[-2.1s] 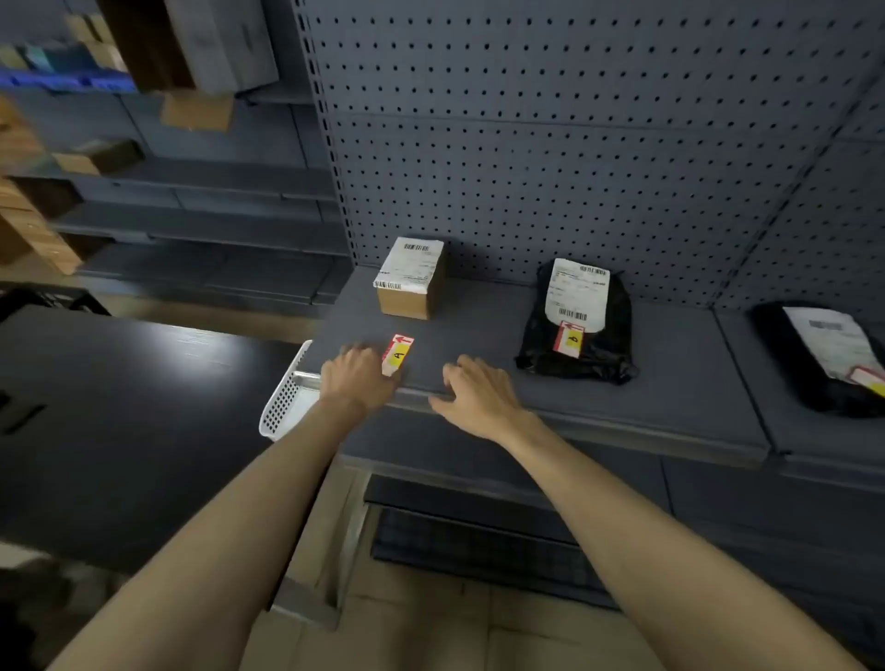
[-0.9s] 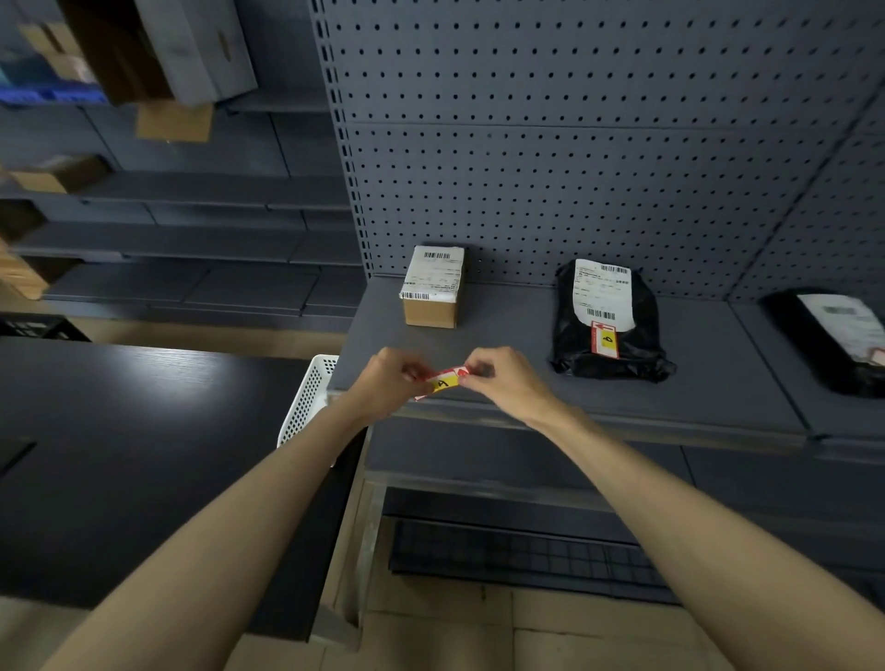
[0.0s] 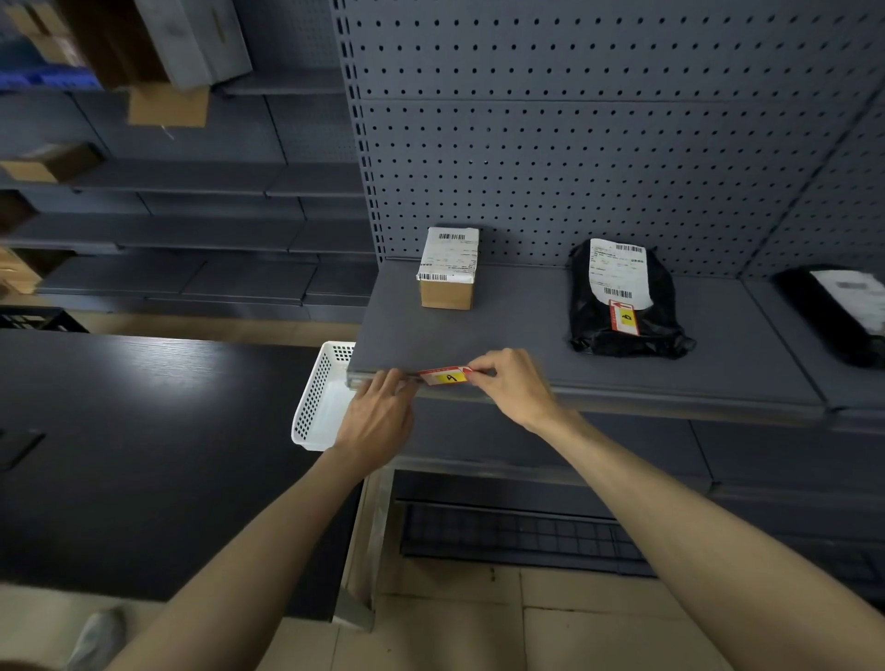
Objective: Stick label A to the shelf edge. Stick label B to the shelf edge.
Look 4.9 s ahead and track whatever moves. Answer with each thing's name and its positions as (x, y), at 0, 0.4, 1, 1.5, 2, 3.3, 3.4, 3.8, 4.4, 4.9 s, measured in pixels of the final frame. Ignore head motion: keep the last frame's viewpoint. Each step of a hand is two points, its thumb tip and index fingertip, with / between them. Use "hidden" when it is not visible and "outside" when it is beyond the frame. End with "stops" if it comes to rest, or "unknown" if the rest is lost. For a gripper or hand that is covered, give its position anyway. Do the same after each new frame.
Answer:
red and yellow label B: (624, 318) (624, 318) (624, 318) (621, 316) (613, 319) (657, 379) (654, 381) (641, 396) stops
left hand: (404, 407)/(416, 383) (403, 403)/(413, 384) (411, 387)/(413, 385) (549, 369)/(543, 373) (604, 355)/(599, 361) (625, 387)/(620, 392) (616, 397)/(613, 409) (621, 405)/(619, 406) (624, 398)/(623, 399) (776, 384)/(761, 393)
right hand: (466, 374)/(463, 371) (456, 376)/(455, 377) (454, 366)/(468, 351) (629, 311)/(645, 325) (618, 319)/(646, 330) (694, 374)/(687, 368) (692, 375)/(684, 369) (673, 387)/(666, 384) (665, 382)/(664, 366) (826, 379)/(839, 383)

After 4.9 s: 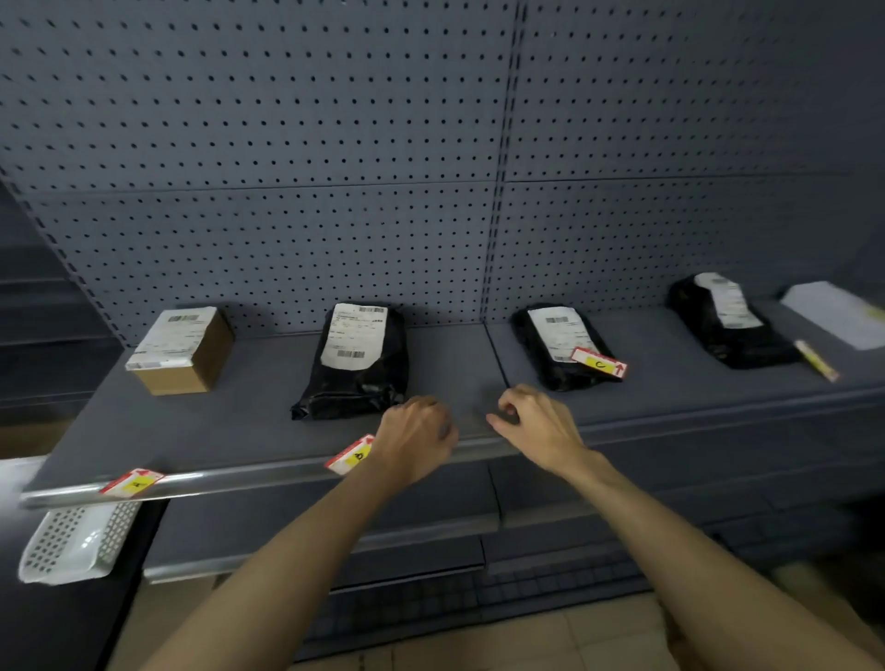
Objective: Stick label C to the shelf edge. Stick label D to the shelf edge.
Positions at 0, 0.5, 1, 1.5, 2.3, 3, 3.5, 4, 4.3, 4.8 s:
red and yellow label C: (599, 362) (595, 364) (584, 369) (610, 396) (601, 434) (599, 429) (614, 421) (607, 424) stops
left hand: (446, 427)/(434, 437) (581, 380)/(568, 384) (595, 393)/(585, 396) (597, 445)/(590, 439) (606, 454)/(597, 439) (607, 442)/(598, 431) (629, 443)/(624, 439) (759, 414)/(749, 414) (810, 414)/(791, 407) (808, 426)/(783, 409)
right hand: (489, 414)/(504, 415) (633, 363)/(645, 370) (609, 373)/(622, 369) (652, 392)/(655, 388) (637, 420)/(630, 425) (634, 411)/(625, 416) (674, 402)/(680, 402) (843, 366)/(852, 372) (835, 367)/(850, 366) (839, 369)/(852, 364)

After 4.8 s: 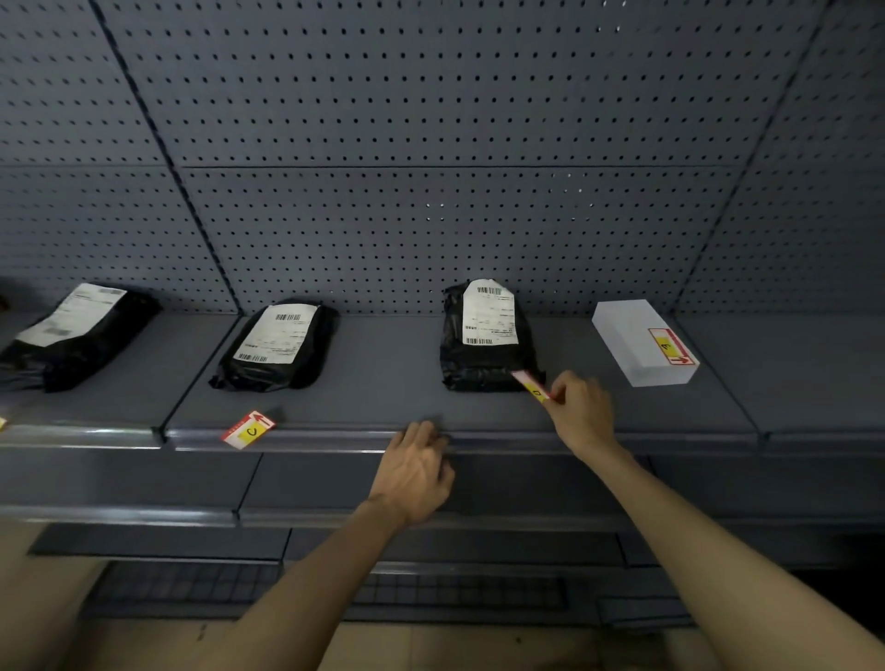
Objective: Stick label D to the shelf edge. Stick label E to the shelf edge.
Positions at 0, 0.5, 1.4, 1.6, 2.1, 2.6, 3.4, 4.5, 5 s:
red and yellow label D: (532, 387) (496, 435) (486, 439) (498, 432) stops
red and yellow label E: (671, 346) (671, 346) (671, 346) (671, 346) (671, 346) (674, 348) (729, 438) (699, 442) (707, 436)
left hand: (448, 463)/(446, 441) (454, 468)/(453, 437) (462, 451)/(457, 442) (473, 438)/(467, 438) (634, 369)/(625, 359) (643, 374)/(636, 367) (670, 463)/(661, 445) (675, 469)/(664, 443) (670, 462)/(661, 442)
right hand: (543, 403)/(554, 398) (510, 425)/(501, 424) (504, 426)/(496, 418) (516, 420)/(515, 398) (692, 361)/(710, 380) (669, 356)/(693, 371) (742, 438)/(728, 428) (708, 433)/(705, 430) (712, 431)/(701, 413)

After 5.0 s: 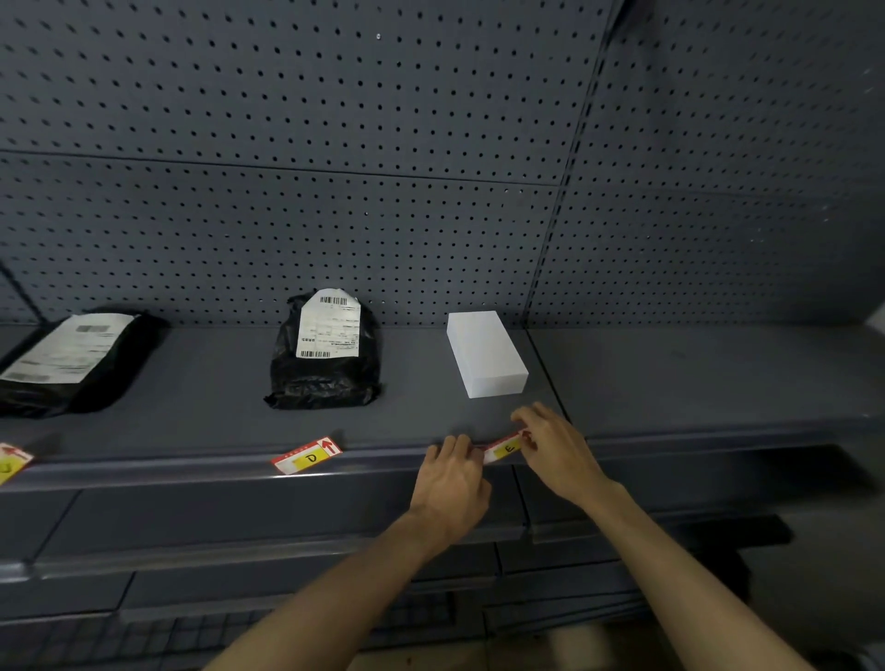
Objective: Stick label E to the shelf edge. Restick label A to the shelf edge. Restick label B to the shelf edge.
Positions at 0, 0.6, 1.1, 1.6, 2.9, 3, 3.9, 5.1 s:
left hand: (480, 475)/(478, 454) (290, 440)/(281, 425) outside outside outside outside outside outside
right hand: (523, 440)/(515, 424) (366, 416)/(386, 411) outside outside outside outside outside outside

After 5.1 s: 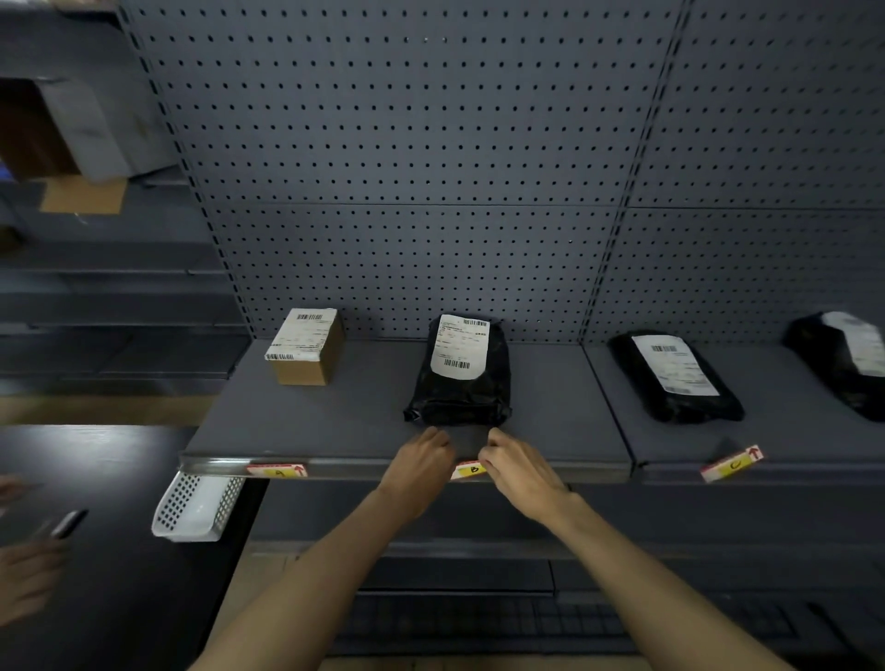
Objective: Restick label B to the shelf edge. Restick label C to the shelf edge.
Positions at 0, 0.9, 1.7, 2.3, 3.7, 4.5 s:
red and yellow label B: (469, 469) (485, 474) (495, 474) (495, 474) hidden hidden
red and yellow label C: (732, 463) (732, 463) (729, 470) (723, 472) (688, 475) (688, 475)
left hand: (445, 455)/(445, 460) (464, 460)/(460, 455) (731, 464)/(709, 449) (712, 479)/(715, 480) outside outside
right hand: (487, 457)/(490, 465) (507, 468)/(509, 464) (773, 471)/(782, 464) (777, 456)/(781, 467) outside outside

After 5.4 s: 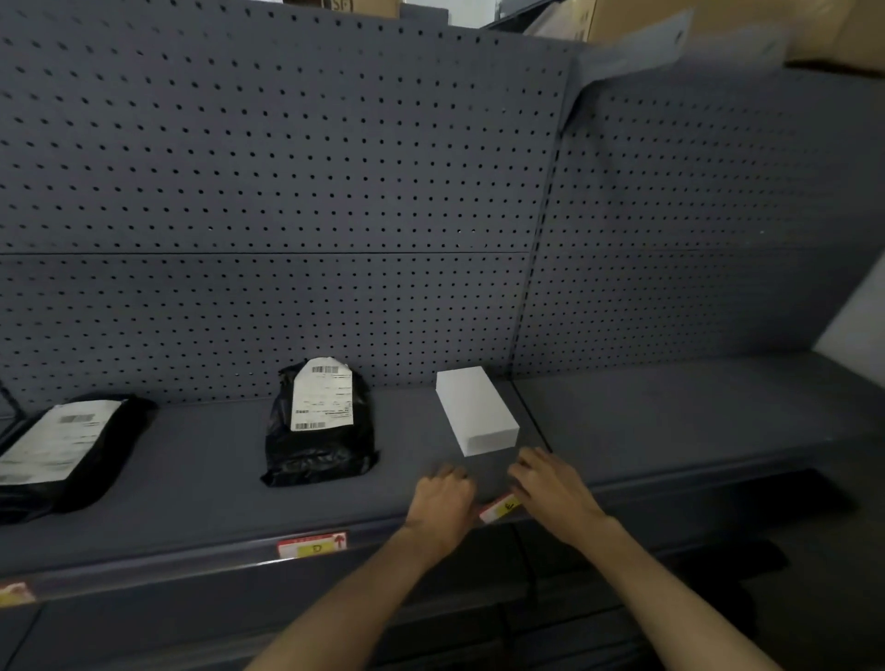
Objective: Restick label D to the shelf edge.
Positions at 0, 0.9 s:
left hand: (475, 499)/(466, 485) (500, 497)/(504, 486)
right hand: (515, 484)/(520, 483) (552, 540)/(548, 527)

